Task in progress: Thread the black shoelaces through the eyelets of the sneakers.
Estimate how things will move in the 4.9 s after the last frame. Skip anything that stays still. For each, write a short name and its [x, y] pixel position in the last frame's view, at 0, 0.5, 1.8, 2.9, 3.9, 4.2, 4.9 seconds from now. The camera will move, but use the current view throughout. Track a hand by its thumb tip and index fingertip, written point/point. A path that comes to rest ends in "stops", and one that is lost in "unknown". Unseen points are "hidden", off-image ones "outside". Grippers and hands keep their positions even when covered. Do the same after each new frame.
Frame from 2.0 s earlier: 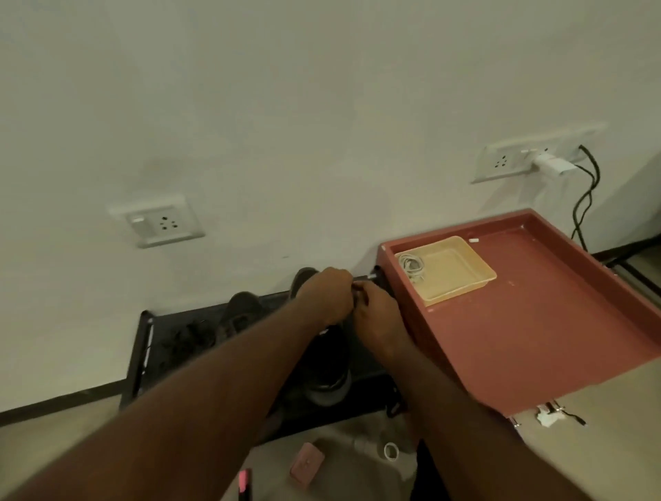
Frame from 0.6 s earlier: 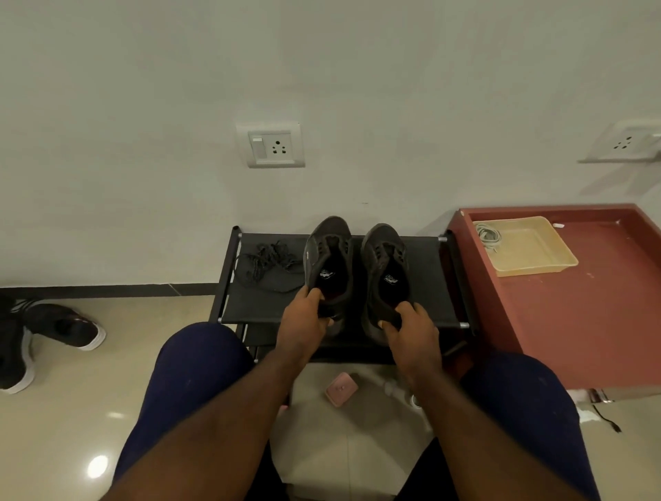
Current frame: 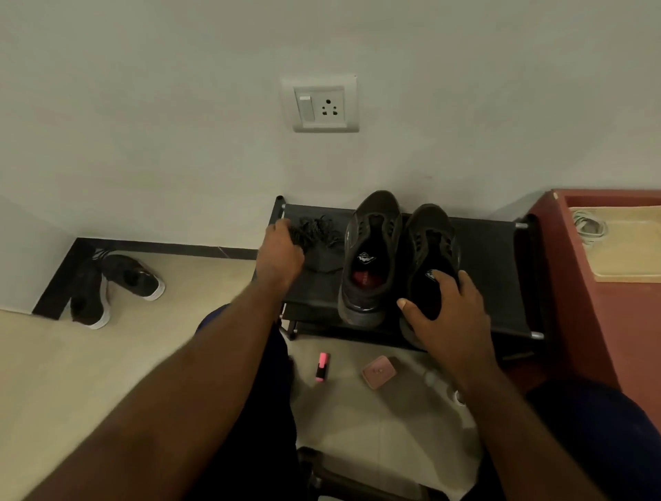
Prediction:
black sneaker: [429, 267] [427, 273] [427, 273] [432, 270] [514, 392] stops
black shoelace: [318, 233] [322, 220] [395, 228] [494, 295] [502, 311] [492, 329] [504, 319]
left hand: [294, 246]/[287, 220] [321, 223]/[322, 230] [344, 297]/[344, 236] [445, 330]/[445, 308] [478, 275]/[454, 313] [509, 316]/[478, 338] [492, 323]/[472, 313]
right hand: [402, 301]/[433, 270] [394, 260]/[417, 215] [413, 234]/[391, 251] [538, 318]/[535, 296] [549, 328]/[546, 314] [490, 340]/[491, 303] [517, 335]/[507, 335]

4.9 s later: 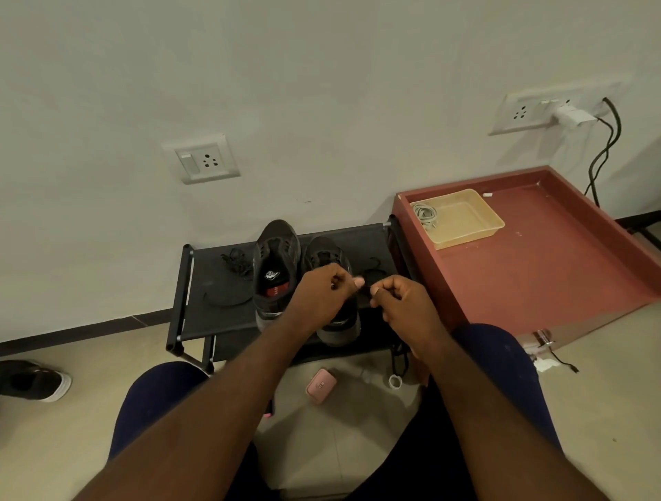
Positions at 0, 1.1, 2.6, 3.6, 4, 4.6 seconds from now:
black sneaker: [333, 289] [306, 294] [313, 265] [308, 268] [314, 272] [315, 275]
black shoelace: [372, 283] [365, 272] [362, 264] [359, 259] stops
left hand: [360, 285]/[349, 285] [333, 351]/[335, 338] [313, 265]/[311, 266] [319, 287]/[315, 280] [319, 296]/[315, 286] [318, 300]/[311, 290]
right hand: [378, 289]/[372, 291] [318, 300]/[334, 283] [323, 292]/[328, 265] [328, 272]/[325, 273] stops

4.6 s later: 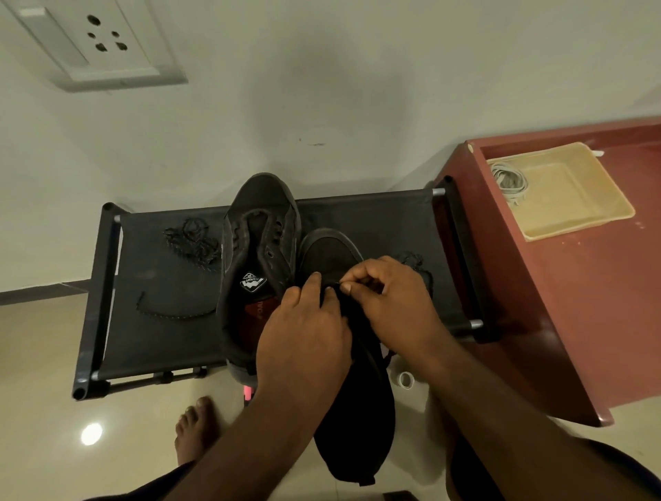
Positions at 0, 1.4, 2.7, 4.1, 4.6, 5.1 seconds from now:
left hand: [333, 330]/[321, 308] [342, 298]/[328, 264] [326, 317]/[306, 231] [324, 309]/[305, 233] [333, 300]/[312, 235] [320, 278]/[326, 274]
right hand: [345, 284]/[341, 286] [338, 285]/[335, 287] [309, 271]/[316, 275] [327, 272]/[328, 277] [325, 264]/[316, 260] [331, 295]/[318, 269]

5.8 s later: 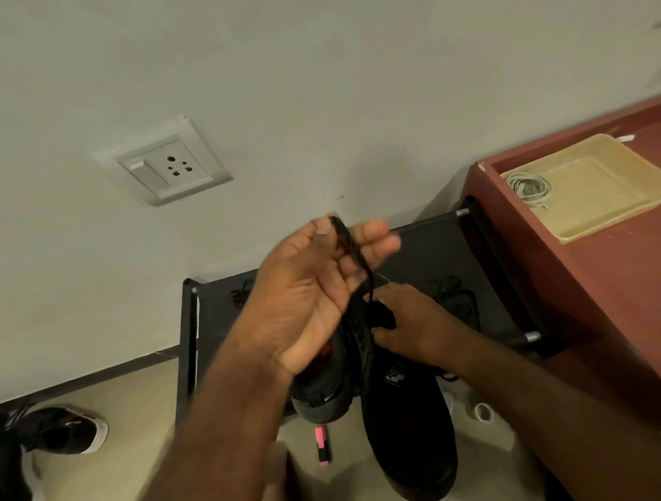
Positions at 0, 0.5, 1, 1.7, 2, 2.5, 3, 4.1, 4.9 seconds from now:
black sneaker: [401, 390] [406, 384] [401, 385] [400, 384] [400, 388] [406, 388] [403, 377] [405, 388] [405, 388]
black shoelace: [366, 274] [456, 300] [338, 204] [353, 266] [340, 250] [434, 307] [451, 285] [400, 282] hidden
left hand: [344, 221]/[360, 228] [364, 300]/[359, 286] [303, 134]/[323, 156] [348, 239]/[347, 260] [351, 240]/[339, 268] [365, 301]/[363, 299] [381, 285]/[371, 285] [309, 172]/[300, 203] unknown
right hand: [368, 332]/[364, 311] [370, 325]/[361, 289] [367, 325]/[364, 277] [368, 325]/[370, 301] [371, 318]/[371, 297] [457, 314]/[455, 304] [465, 265]/[459, 267] [510, 226]/[487, 221] unknown

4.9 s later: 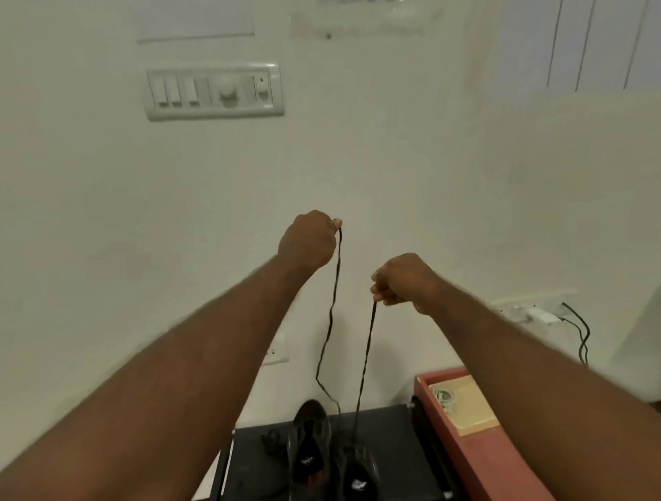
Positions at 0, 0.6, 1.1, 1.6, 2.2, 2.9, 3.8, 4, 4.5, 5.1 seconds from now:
black sneaker: [358, 477] [358, 477] [358, 477] [361, 493] stops
black shoelace: [364, 372] [371, 352] [374, 400] [365, 437] [359, 431] [361, 433] [374, 428] [381, 404] [383, 426] [352, 429]
left hand: [334, 220]/[326, 240] [339, 236]/[337, 248] [346, 386]/[344, 387] [347, 445]/[344, 448] [339, 444]/[339, 447] [341, 441]/[339, 441] [324, 368]/[327, 380] [343, 352]/[353, 360] [354, 367]/[362, 374] [359, 379]/[360, 385]
right hand: [379, 279]/[377, 282] [379, 267]/[377, 277] [381, 392]/[384, 410] [362, 447]/[366, 464] [366, 436]/[368, 453] [368, 430]/[368, 434] [383, 396]/[377, 397] [381, 342]/[373, 346] [383, 379]/[385, 386] [354, 399]/[352, 408]

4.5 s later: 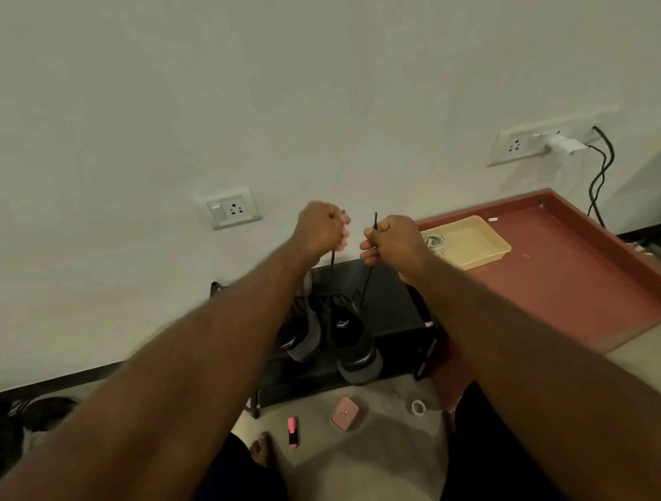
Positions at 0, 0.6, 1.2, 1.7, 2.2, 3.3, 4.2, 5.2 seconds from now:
black sneaker: [302, 325] [302, 325] [302, 325] [302, 325] [302, 325] [302, 325] [282, 301] [266, 327]
black sneaker: [349, 334] [349, 334] [349, 334] [349, 334] [349, 334] [349, 334] [332, 328] [338, 339]
black shoelace: [367, 277] [332, 283] [355, 277] [362, 272] [353, 269] [298, 309] [327, 325] [343, 258]
left hand: [333, 218]/[343, 225] [338, 231]/[341, 237] [299, 312]/[296, 296] [290, 302]/[285, 299] [285, 292]/[288, 298] [282, 340]/[282, 352] [296, 330]/[290, 316] [270, 192]/[279, 188]
right hand: [368, 229]/[370, 236] [334, 253]/[332, 262] [374, 241]/[366, 249] [389, 220]/[379, 225] [365, 225]/[358, 233] [331, 333]/[325, 342] [350, 333]/[353, 324] [373, 156]/[361, 173]

